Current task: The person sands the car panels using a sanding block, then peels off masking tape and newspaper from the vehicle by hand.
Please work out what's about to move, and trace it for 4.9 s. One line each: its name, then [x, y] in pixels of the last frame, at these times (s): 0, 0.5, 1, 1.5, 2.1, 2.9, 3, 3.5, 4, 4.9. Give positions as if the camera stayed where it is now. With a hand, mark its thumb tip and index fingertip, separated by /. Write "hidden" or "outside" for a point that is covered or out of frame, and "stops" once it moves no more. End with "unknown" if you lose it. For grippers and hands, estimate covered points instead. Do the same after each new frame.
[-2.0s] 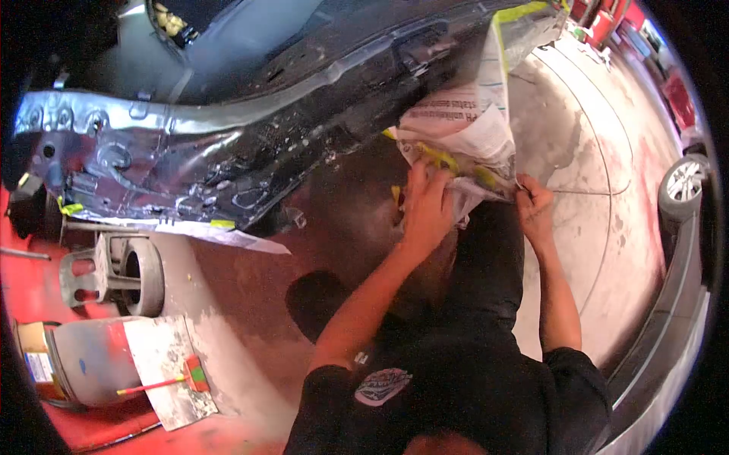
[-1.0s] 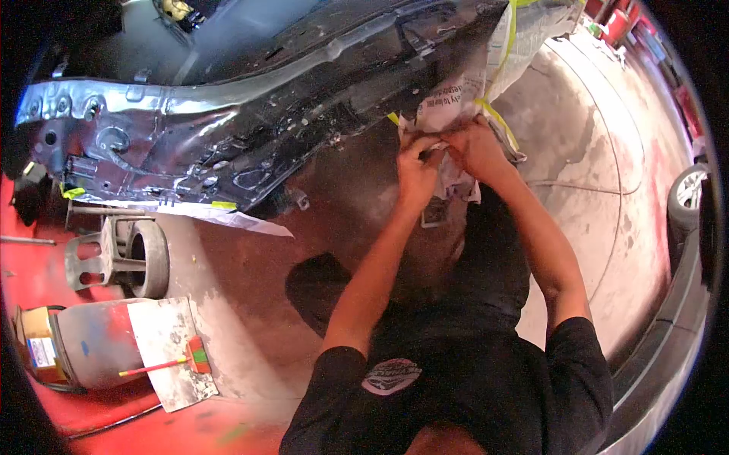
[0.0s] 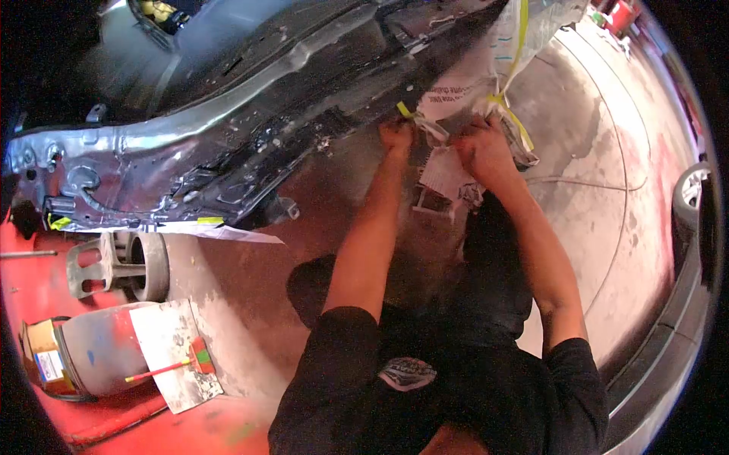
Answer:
newspaper masking with yellow tape: [467, 136] [514, 126] [636, 191] [668, 188] [686, 129] [682, 128] [684, 122] [677, 114] [669, 91] [673, 119]
left hand: [399, 120]/[400, 117] [480, 167]/[474, 151] [620, 154]/[610, 159] outside/[544, 12] [645, 62]/[636, 54] outside outside outside unknown
right hand: [462, 149]/[457, 141] [515, 151]/[528, 110] [636, 138]/[623, 125] [663, 157]/[653, 145] unknown

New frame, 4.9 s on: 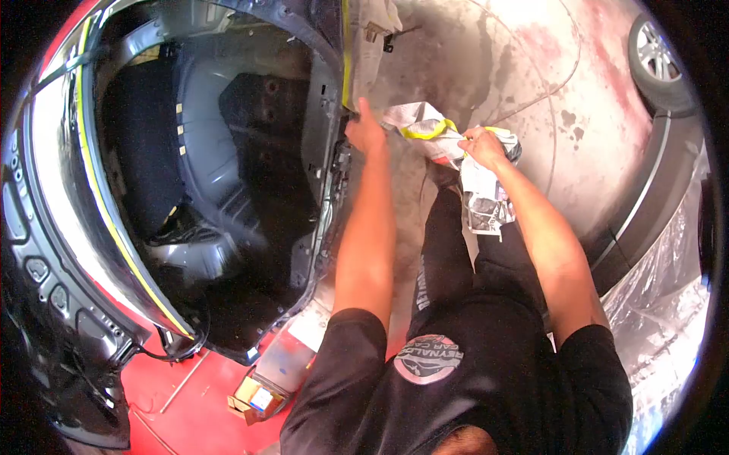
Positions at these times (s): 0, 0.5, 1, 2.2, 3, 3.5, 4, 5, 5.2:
newspaper masking with yellow tape: [476, 165] [450, 146] [443, 112] [449, 76] [464, 40] [487, 25] [480, 43] [471, 20] [468, 20]
left hand: [360, 107]/[363, 120] [408, 106]/[405, 109] [389, 110]/[396, 111] [387, 105]/[385, 105] [445, 36]/[432, 31] [423, 4]/outside outside outside outside
right hand: [461, 144]/[464, 139] [430, 109]/[434, 113] [422, 91]/[428, 85] [441, 71]/[440, 66] [462, 38]/[463, 35] [488, 17]/[495, 21] [481, 34]/[485, 40] [480, 3]/[484, 9] [476, 4]/[477, 8]

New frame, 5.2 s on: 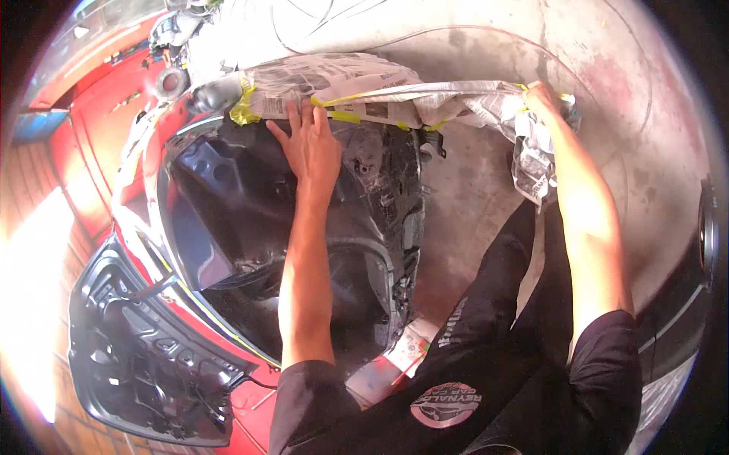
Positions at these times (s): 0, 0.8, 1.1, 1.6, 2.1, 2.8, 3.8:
newspaper masking with yellow tape: [515, 123] [520, 152] [522, 151] [514, 144] [505, 144] [522, 164] [567, 249]
left hand: [318, 129]/[315, 107] [341, 120]/[333, 108] [371, 100]/[363, 90] [358, 95]/[338, 89] [410, 100]/[404, 87] [463, 115]/[468, 96] [575, 239]/[572, 194]
right hand: [522, 98]/[524, 98] [538, 142]/[540, 145] [538, 140]/[541, 143] [537, 148]/[541, 153] [539, 156]/[539, 162] [546, 171]/[546, 175] [587, 205]/[587, 199]

